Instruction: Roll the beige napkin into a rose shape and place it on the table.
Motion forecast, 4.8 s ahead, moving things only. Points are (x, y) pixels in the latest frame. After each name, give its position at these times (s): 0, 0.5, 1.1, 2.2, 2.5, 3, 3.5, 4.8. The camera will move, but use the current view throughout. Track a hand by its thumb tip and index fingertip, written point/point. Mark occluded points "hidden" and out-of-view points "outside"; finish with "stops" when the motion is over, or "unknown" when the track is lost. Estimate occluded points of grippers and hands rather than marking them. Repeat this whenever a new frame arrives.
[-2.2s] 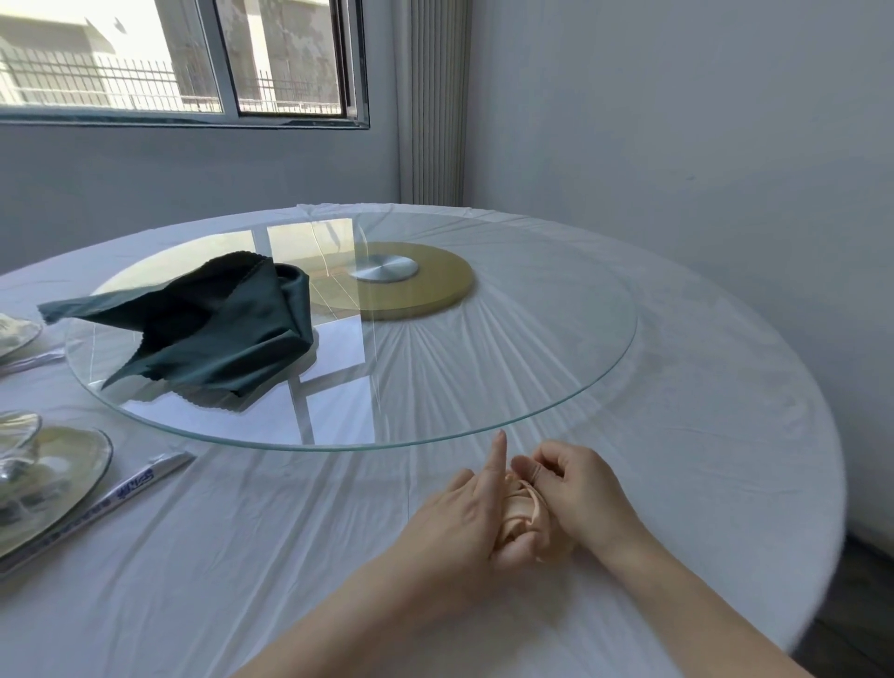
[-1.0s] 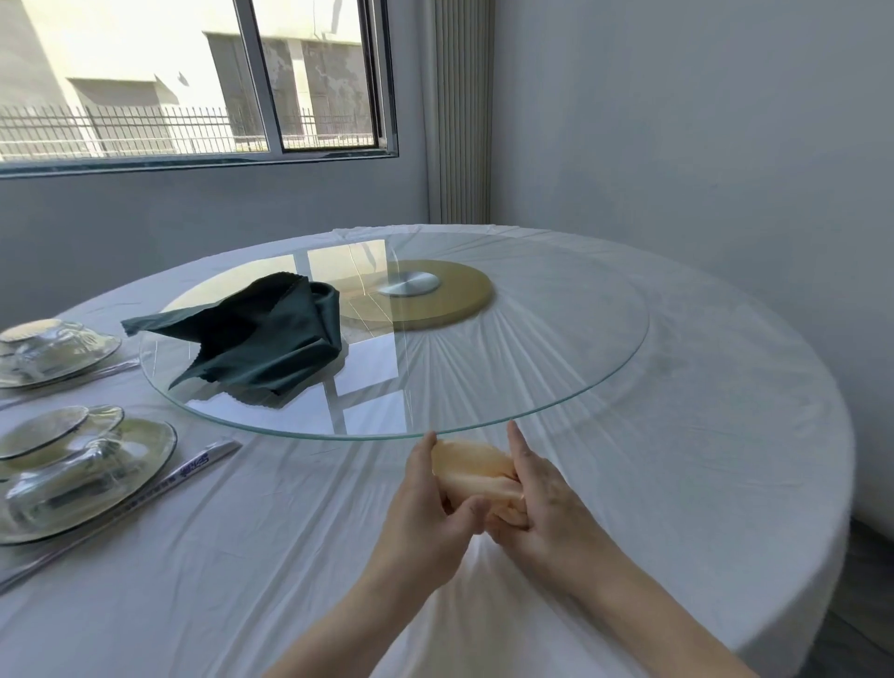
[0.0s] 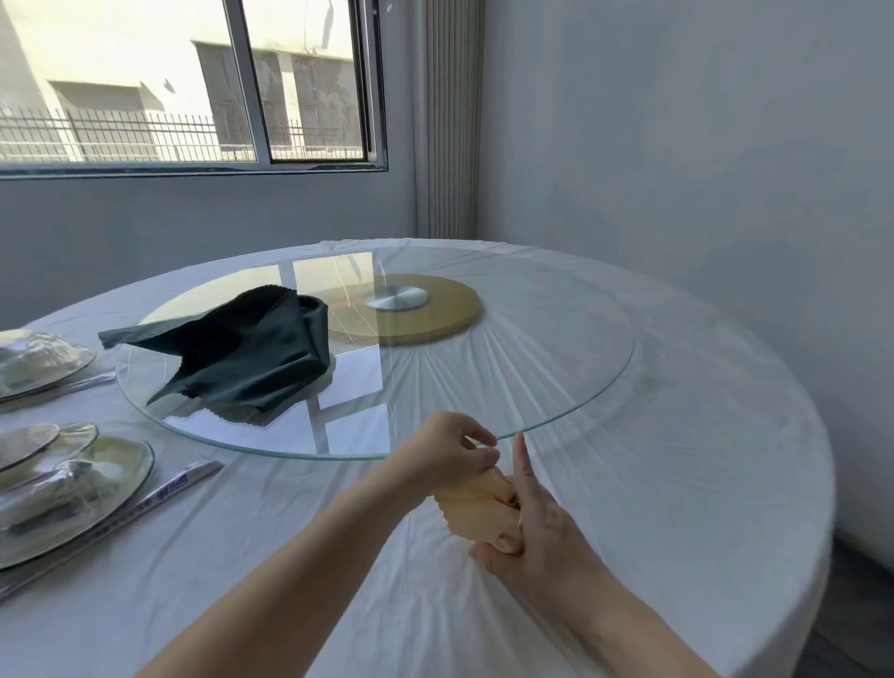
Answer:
beige napkin: (482, 509) (482, 517) (486, 504) (534, 525) (538, 532) (525, 528) (467, 515) (454, 524)
left hand: (494, 443)/(493, 442) (468, 451)/(478, 418) (543, 501)/(528, 430) (541, 531)/(505, 445) (543, 544)/(543, 466) (540, 570)/(539, 467) (466, 502)/(467, 512) (451, 532)/(437, 508)
right hand: (467, 540)/(530, 430) (470, 546)/(483, 441) (472, 538)/(460, 484) (504, 465)/(521, 484) (534, 483)/(536, 487) (534, 583)/(515, 505) (475, 520)/(485, 521) (446, 488)/(481, 512)

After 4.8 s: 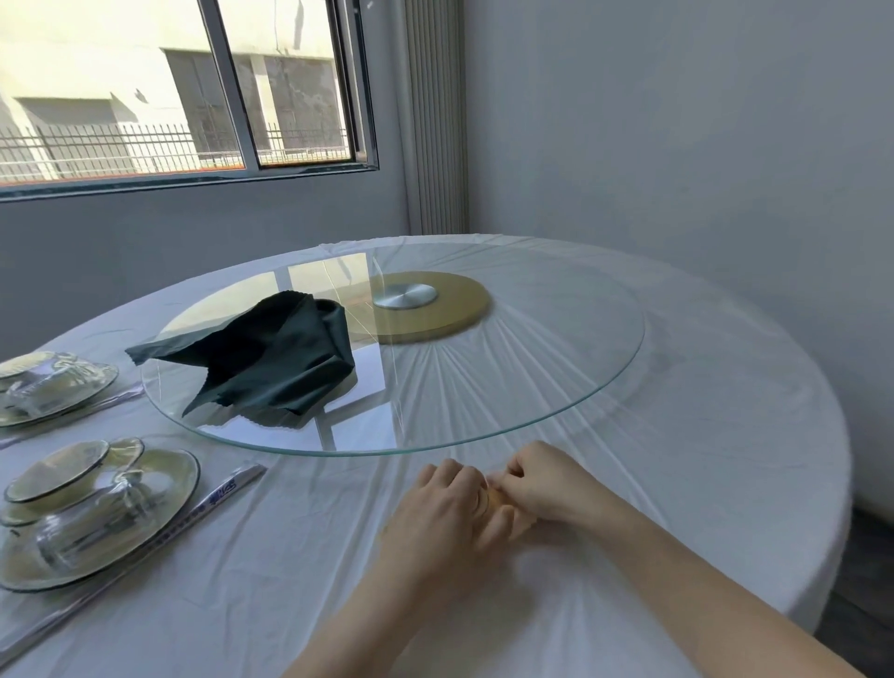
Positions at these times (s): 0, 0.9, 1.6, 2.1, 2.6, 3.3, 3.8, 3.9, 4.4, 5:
beige napkin: (500, 506) (513, 517) (430, 520) (471, 517) (469, 518) (476, 514) (479, 513) (480, 511) (492, 512) (455, 492)
left hand: (504, 512)/(482, 492) (494, 495)/(476, 458) (417, 510)/(393, 533) (420, 442)/(398, 490) (471, 494)/(442, 516) (473, 499)/(446, 507) (477, 486)/(444, 508) (479, 483)/(442, 508) (492, 498)/(467, 501) (457, 484)/(448, 493)
right hand: (487, 473)/(525, 492) (521, 492)/(549, 517) (416, 526)/(410, 461) (483, 431)/(484, 457) (505, 480)/(525, 494) (488, 475)/(497, 483) (507, 450)/(541, 485) (503, 458)/(544, 497) (513, 479)/(524, 492) (496, 490)/(499, 493)

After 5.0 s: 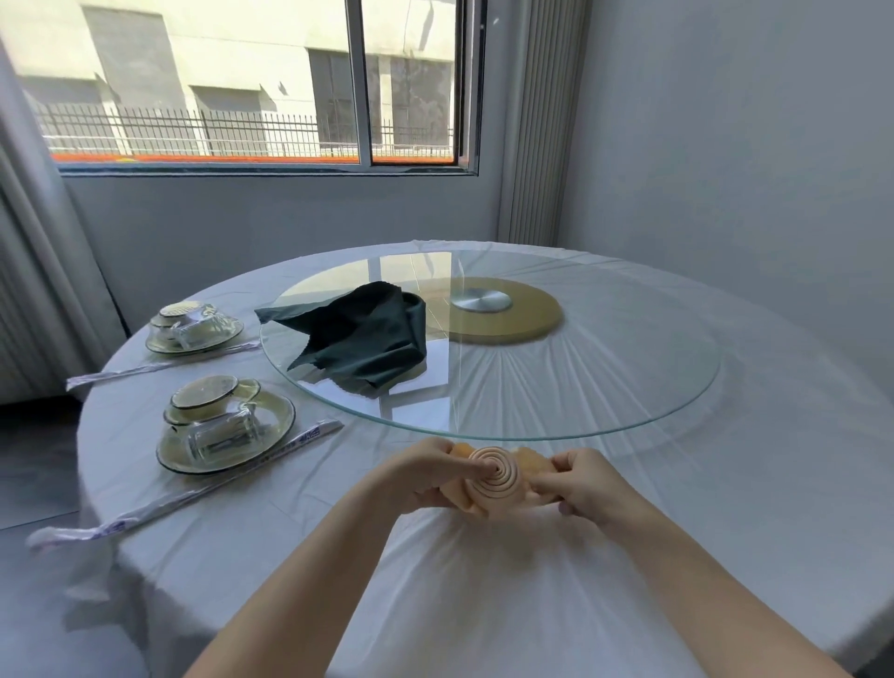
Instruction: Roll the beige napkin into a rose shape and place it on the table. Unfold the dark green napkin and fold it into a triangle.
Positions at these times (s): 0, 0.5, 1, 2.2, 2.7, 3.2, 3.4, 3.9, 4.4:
beige napkin: (494, 478) (361, 419) (194, 339) (182, 370) stops
dark green napkin: (363, 331) (363, 331) (363, 331) (363, 331) (363, 331) (363, 331) (363, 331) (363, 331) (386, 351)
left hand: (497, 472)/(489, 480) (366, 411)/(368, 422) (190, 330)/(200, 346) (189, 368)/(174, 357) (187, 370)/(177, 356) (151, 380)/(134, 371) (145, 374)/(133, 371) (252, 328)/(235, 312) (344, 363)/(333, 344)
right hand: (532, 488)/(534, 491) (369, 408)/(380, 412) (197, 326)/(212, 338) (211, 364)/(232, 367) (219, 356)/(230, 358) (226, 348)/(230, 348) (237, 356)/(237, 350) (337, 385)/(357, 372) (407, 421)/(407, 397)

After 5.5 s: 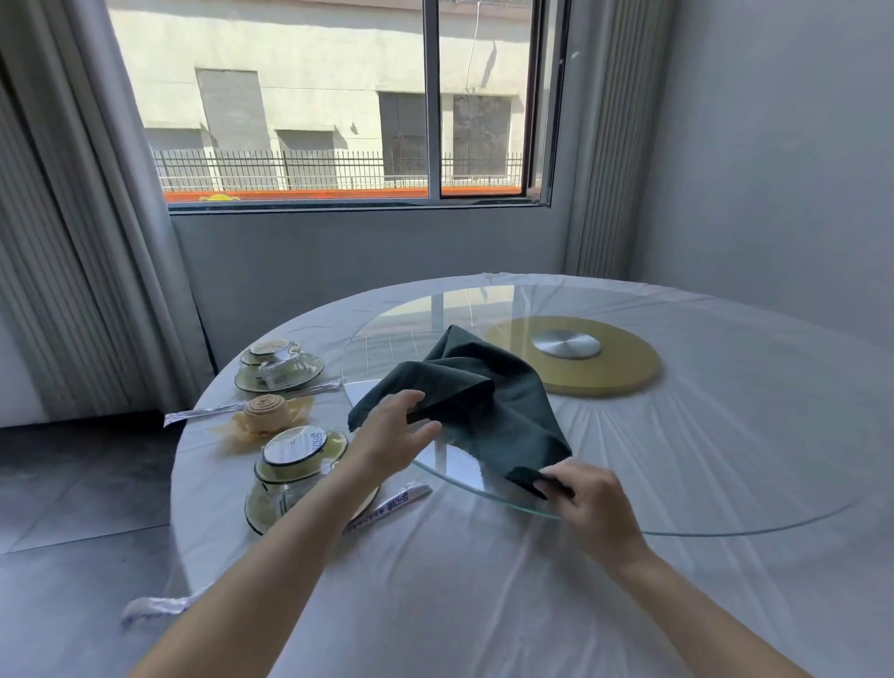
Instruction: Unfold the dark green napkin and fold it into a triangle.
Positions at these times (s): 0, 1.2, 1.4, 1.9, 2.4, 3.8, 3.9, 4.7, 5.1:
dark green napkin: (478, 403) (576, 440) (572, 441) (579, 445) (580, 457) (596, 519) (594, 518) (589, 504) (586, 493)
left hand: (438, 419)/(421, 386) (538, 463)/(524, 463) (479, 451)/(487, 453) (533, 452)/(500, 397) (480, 539)/(502, 499) (514, 489)/(495, 448) (493, 474)/(475, 445) (587, 430)/(577, 403) (540, 383)/(534, 400)
right hand: (537, 484)/(535, 484) (533, 505)/(549, 455) (562, 453)/(559, 458) (583, 413)/(580, 420) (688, 401)/(685, 393) (629, 548)/(608, 511) (633, 542)/(619, 525) (648, 550)/(635, 510) (644, 544)/(633, 512)

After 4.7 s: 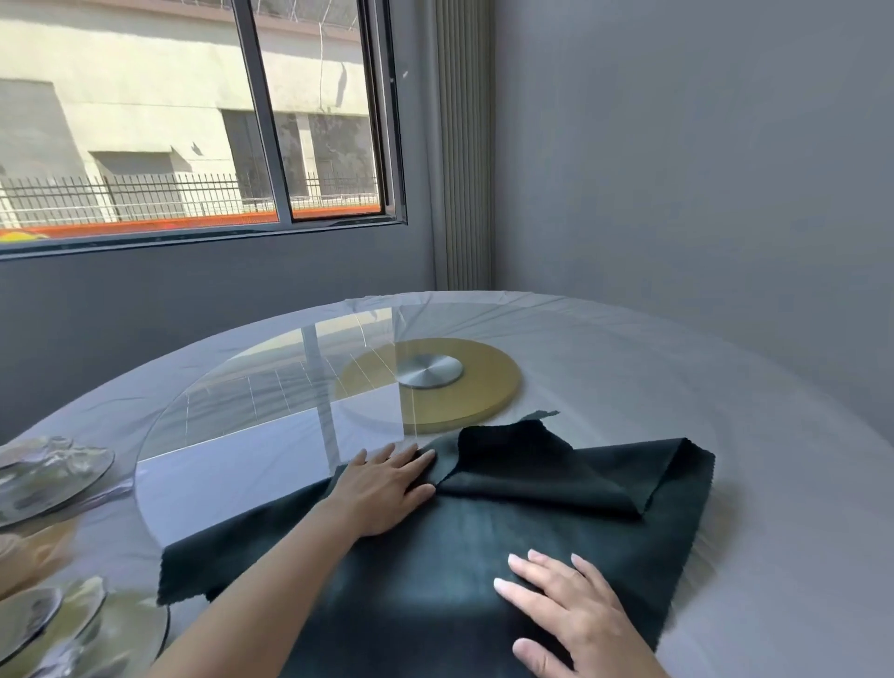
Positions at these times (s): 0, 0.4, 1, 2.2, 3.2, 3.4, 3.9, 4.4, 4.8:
dark green napkin: (468, 552) (465, 533) (462, 520) (464, 546) (472, 619) (488, 654) outside (551, 627) (519, 570)
left hand: (438, 487)/(433, 448) (391, 432)/(390, 451) (418, 461)/(433, 434) outside/(389, 574) outside outside outside (450, 617)/(421, 547) (383, 537)/(368, 499)
right hand: (512, 631)/(496, 578) (507, 626)/(494, 581) (524, 599)/(503, 579) (540, 626)/(532, 573) outside outside (847, 540)/(868, 558) (611, 422)/(620, 442) (532, 397)/(540, 414)

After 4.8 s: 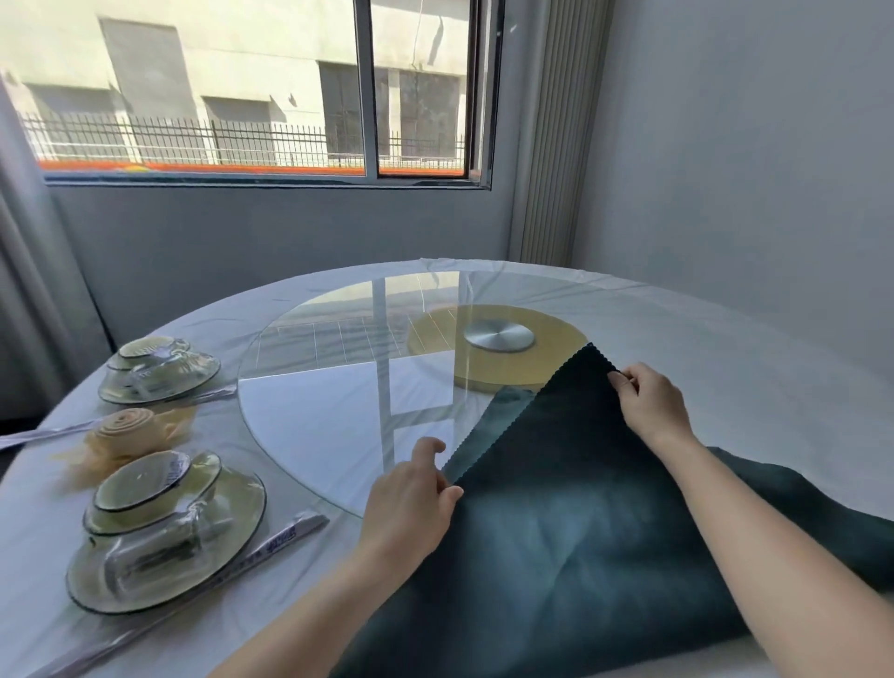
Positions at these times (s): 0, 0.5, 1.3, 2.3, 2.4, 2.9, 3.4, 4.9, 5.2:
dark green napkin: (580, 531) (559, 515) (552, 536) (563, 515) (561, 514) (578, 563) (545, 585) stops
left hand: (455, 471)/(445, 435) (499, 476)/(487, 442) (479, 472)/(480, 442) (561, 643)/(555, 553) (553, 639)/(558, 550) outside/(524, 633) outside/(517, 656) outside/(736, 610) outside/(735, 606)
right hand: (615, 372)/(621, 391) (544, 388)/(552, 402) (520, 433)/(524, 401) (752, 565)/(701, 528) (760, 555)/(702, 522) (814, 647)/(750, 613) outside/(728, 660) outside/(871, 620) (866, 660)/outside

